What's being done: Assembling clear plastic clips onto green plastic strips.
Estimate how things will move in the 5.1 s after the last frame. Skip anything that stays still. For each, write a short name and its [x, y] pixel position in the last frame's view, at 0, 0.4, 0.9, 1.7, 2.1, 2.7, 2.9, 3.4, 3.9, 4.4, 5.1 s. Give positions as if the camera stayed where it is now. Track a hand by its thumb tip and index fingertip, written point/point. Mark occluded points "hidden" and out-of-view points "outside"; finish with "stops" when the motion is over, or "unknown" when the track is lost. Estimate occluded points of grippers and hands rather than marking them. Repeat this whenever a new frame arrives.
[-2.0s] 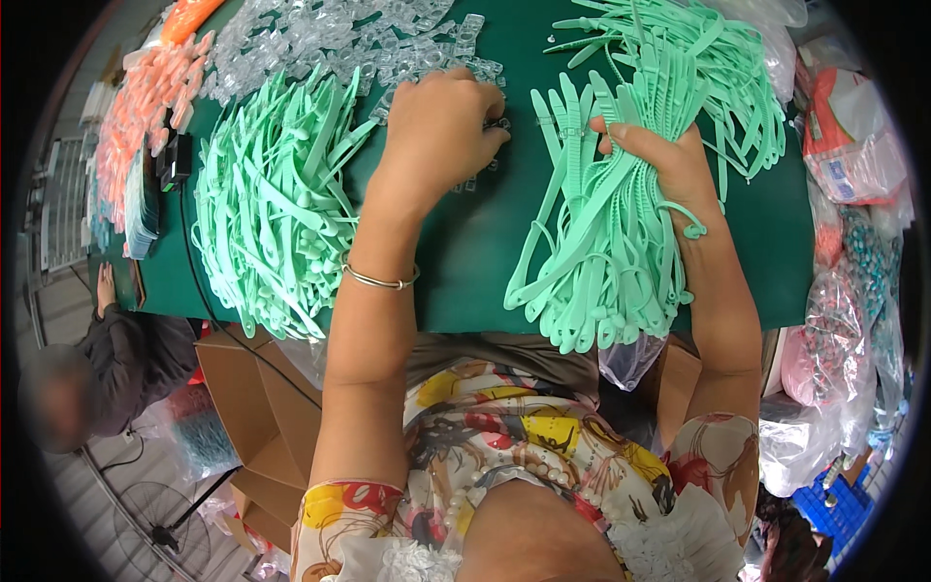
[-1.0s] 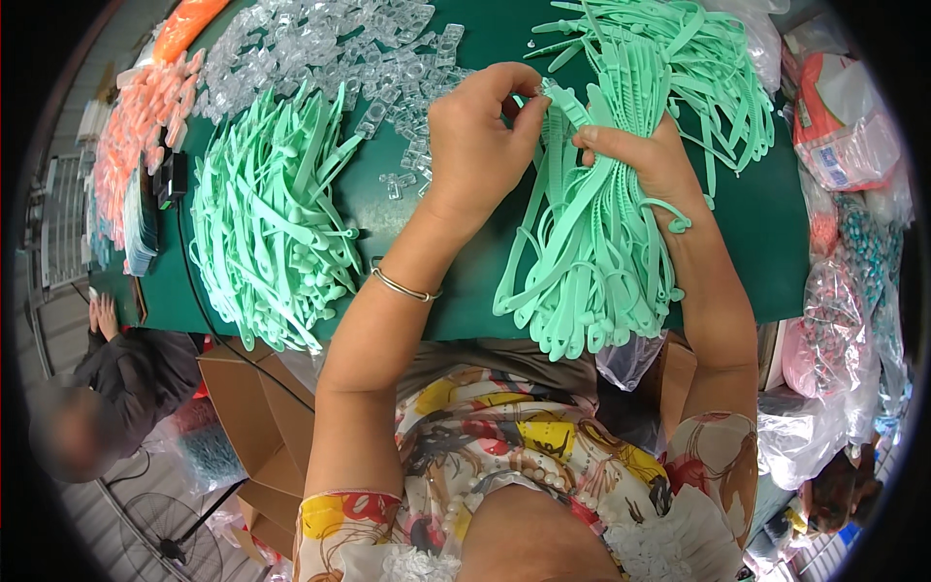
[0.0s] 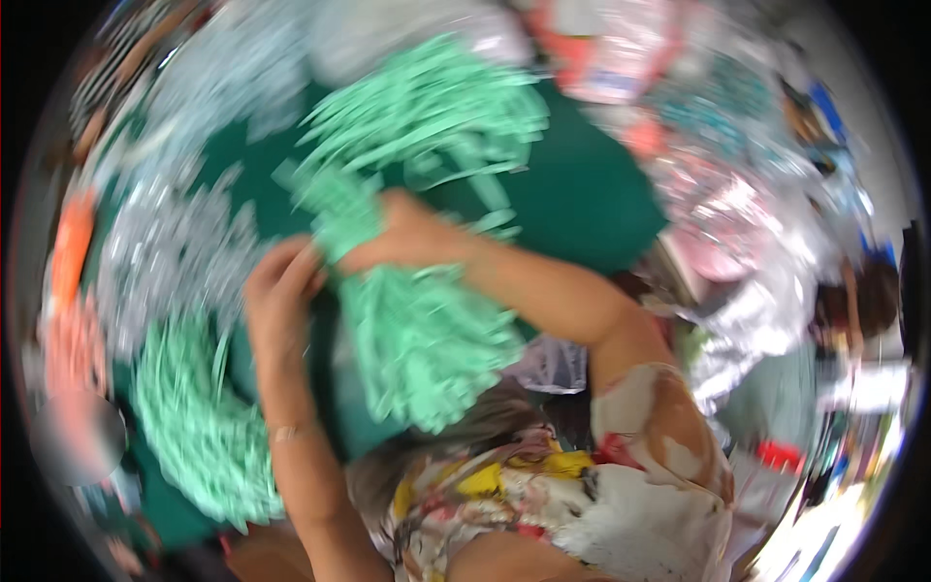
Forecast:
bundle of green plastic strips: [400, 303] [390, 307] [375, 300] [400, 295] [407, 297] [407, 303] [407, 301] [410, 294] [410, 294] [406, 300] [410, 292]
left hand: [309, 247]/[318, 246] [288, 250]/[294, 253] [291, 249]/[288, 260] [305, 257]/[308, 271] [327, 271]/[322, 281] [347, 255]/[352, 271] [337, 245]/[342, 264] [345, 257]/[347, 266] [342, 253]/[341, 269] [337, 251]/[341, 263] [297, 239]/[297, 236]
right hand: [348, 264]/[342, 240] [335, 264]/[322, 233] [326, 258]/[315, 226] [351, 254]/[338, 227] [360, 254]/[351, 224] [359, 279]/[352, 226] [360, 267]/[352, 228] [363, 254]/[355, 221] [366, 247]/[358, 221] [360, 266]/[349, 223] [361, 241]/[361, 213]

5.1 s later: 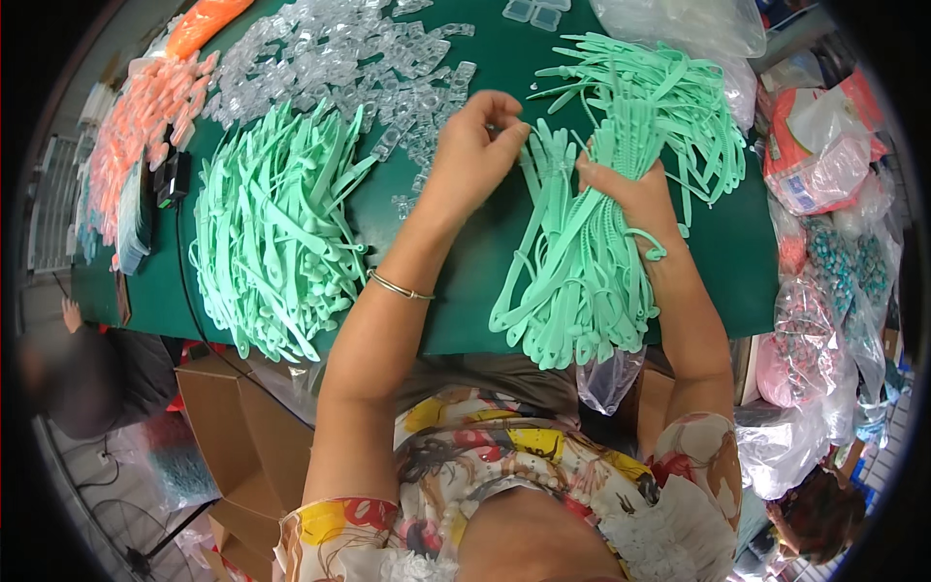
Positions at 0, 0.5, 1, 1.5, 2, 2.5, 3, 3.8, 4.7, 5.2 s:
clear plastic clip: hidden hidden [537, 145] [548, 156] [560, 156] [560, 161] hidden hidden hidden hidden
clear plastic clip: hidden hidden hidden hidden hidden hidden hidden [512, 166] [552, 168] [560, 162]
left hand: [525, 123]/[521, 121] [466, 172]/[459, 164] [536, 143]/[534, 152] [542, 151]/[542, 163] [553, 162]/[529, 173] [558, 156]/[550, 174] [535, 128]/[528, 145] [502, 181]/[496, 171] [550, 166]/[543, 172] [558, 170]/[542, 174]
right hand: [582, 166]/[590, 145] [587, 163]/[589, 145] [580, 176]/[581, 141] [570, 182]/[572, 153] [568, 182]/[568, 152] [567, 183]/[572, 155] [583, 172]/[583, 148] [582, 175]/[577, 147] unknown

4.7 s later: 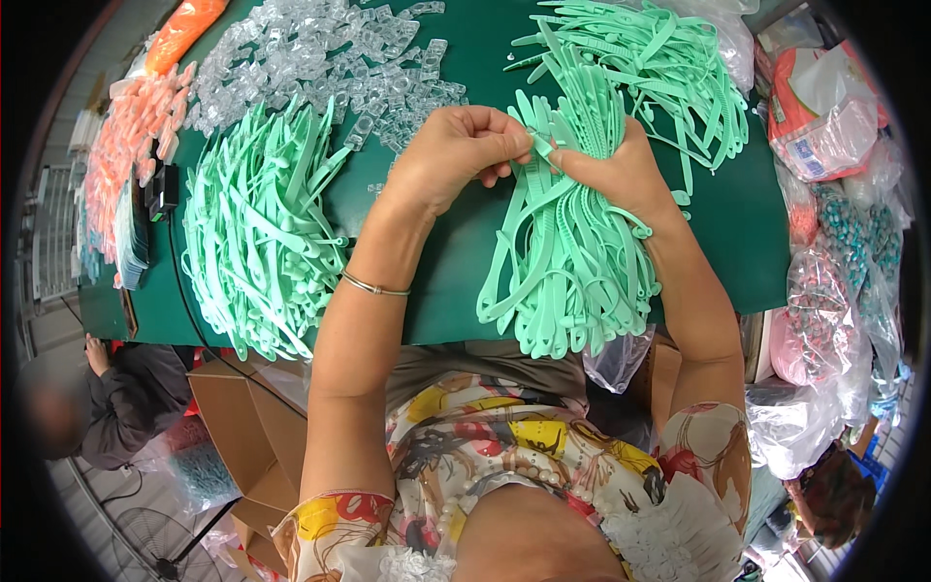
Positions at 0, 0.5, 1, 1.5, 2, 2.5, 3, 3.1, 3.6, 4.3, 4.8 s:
clear plastic clip: hidden hidden hidden hidden hidden [450, 164] [483, 165] [511, 150] [546, 144] [551, 149] [552, 150]
left hand: [531, 138]/[525, 144] [541, 142]/[526, 147] [534, 125]/[525, 142] [503, 99]/[499, 120] [466, 110]/[460, 95] [438, 171]/[438, 159] [470, 173]/[472, 158] [500, 163]/[499, 150] [538, 145]/[540, 140] [541, 156]/[541, 142] [540, 152]/[535, 154]

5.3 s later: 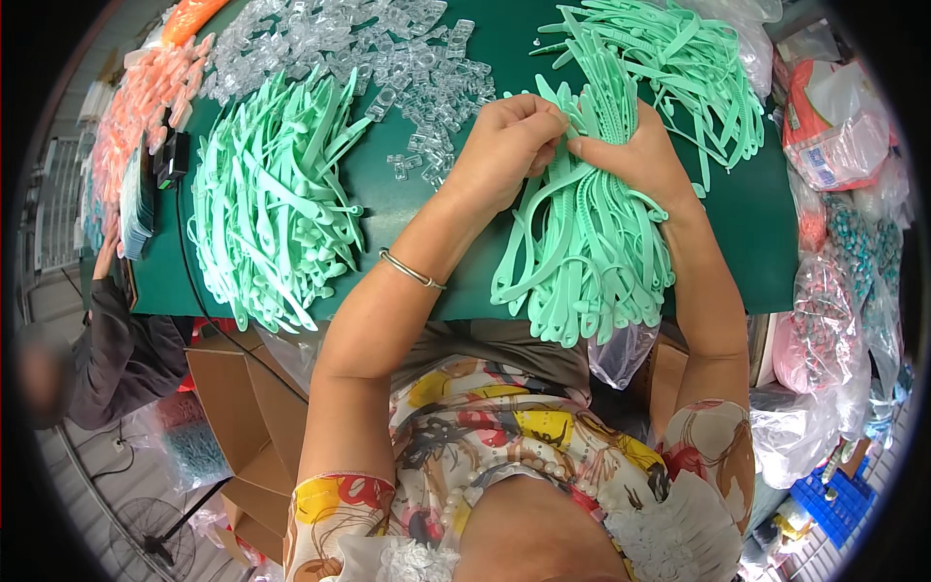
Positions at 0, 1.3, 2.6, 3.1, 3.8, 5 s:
clear plastic clip: hidden hidden [543, 120] [547, 125] [559, 143] hidden
left hand: [565, 119]/[562, 128] [571, 124]/[561, 131] [541, 128]/[537, 116] [534, 133]/[537, 109] [554, 130]/[549, 142] [539, 106]/[533, 115]

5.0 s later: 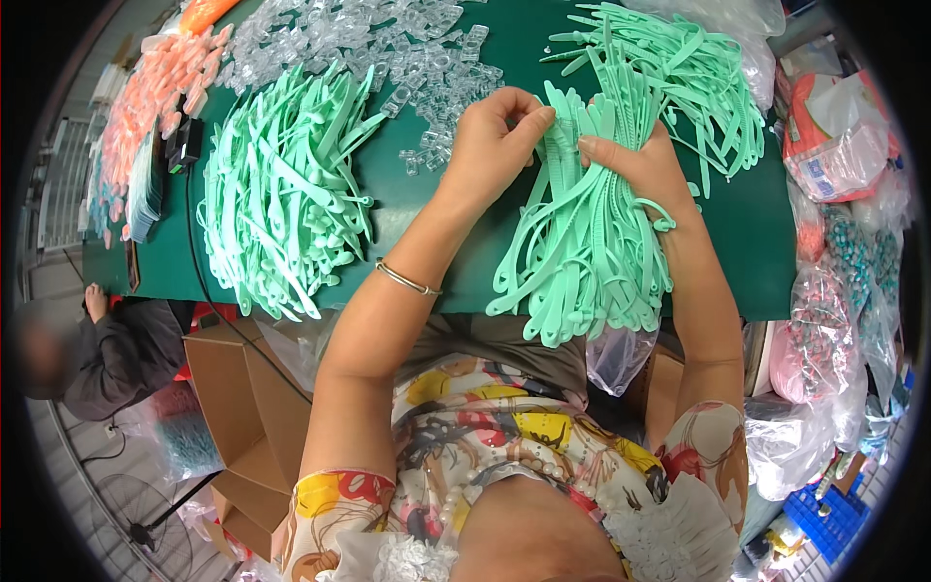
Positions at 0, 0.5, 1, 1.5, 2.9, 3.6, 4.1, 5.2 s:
clear plastic clip: hidden [500, 131] [547, 130] [548, 130] [561, 132] hidden hidden hidden
clear plastic clip: hidden hidden hidden hidden hidden hidden [463, 152] [557, 129]
left hand: [549, 110]/[542, 119] [486, 134]/[488, 117] [540, 127]/[541, 128] [541, 126]/[541, 129] [557, 131]/[551, 150] [536, 118]/[530, 113] [450, 155]/[454, 134] [547, 138]/[546, 124]
right hand: [583, 143]/[588, 115] [579, 145]/[582, 117] [573, 153]/[575, 126] [570, 155]/[573, 123] [569, 160]/[571, 120] [591, 152]/[587, 114] stops

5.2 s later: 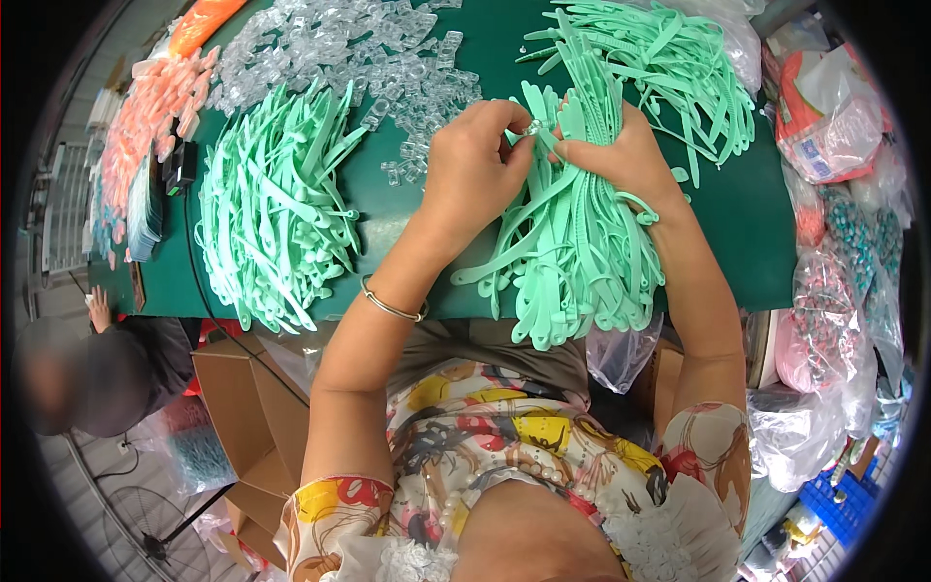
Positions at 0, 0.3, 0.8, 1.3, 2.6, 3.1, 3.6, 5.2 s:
clear plastic clip: hidden hidden hidden hidden hidden hidden [527, 136] [555, 138]
left hand: [524, 140]/[521, 126] [528, 139]/[524, 125] [527, 129]/[530, 137] [541, 139]/[538, 152] [427, 157]/[420, 139] [442, 195]/[439, 177] [519, 139]/[515, 127] [551, 138]/[546, 154]

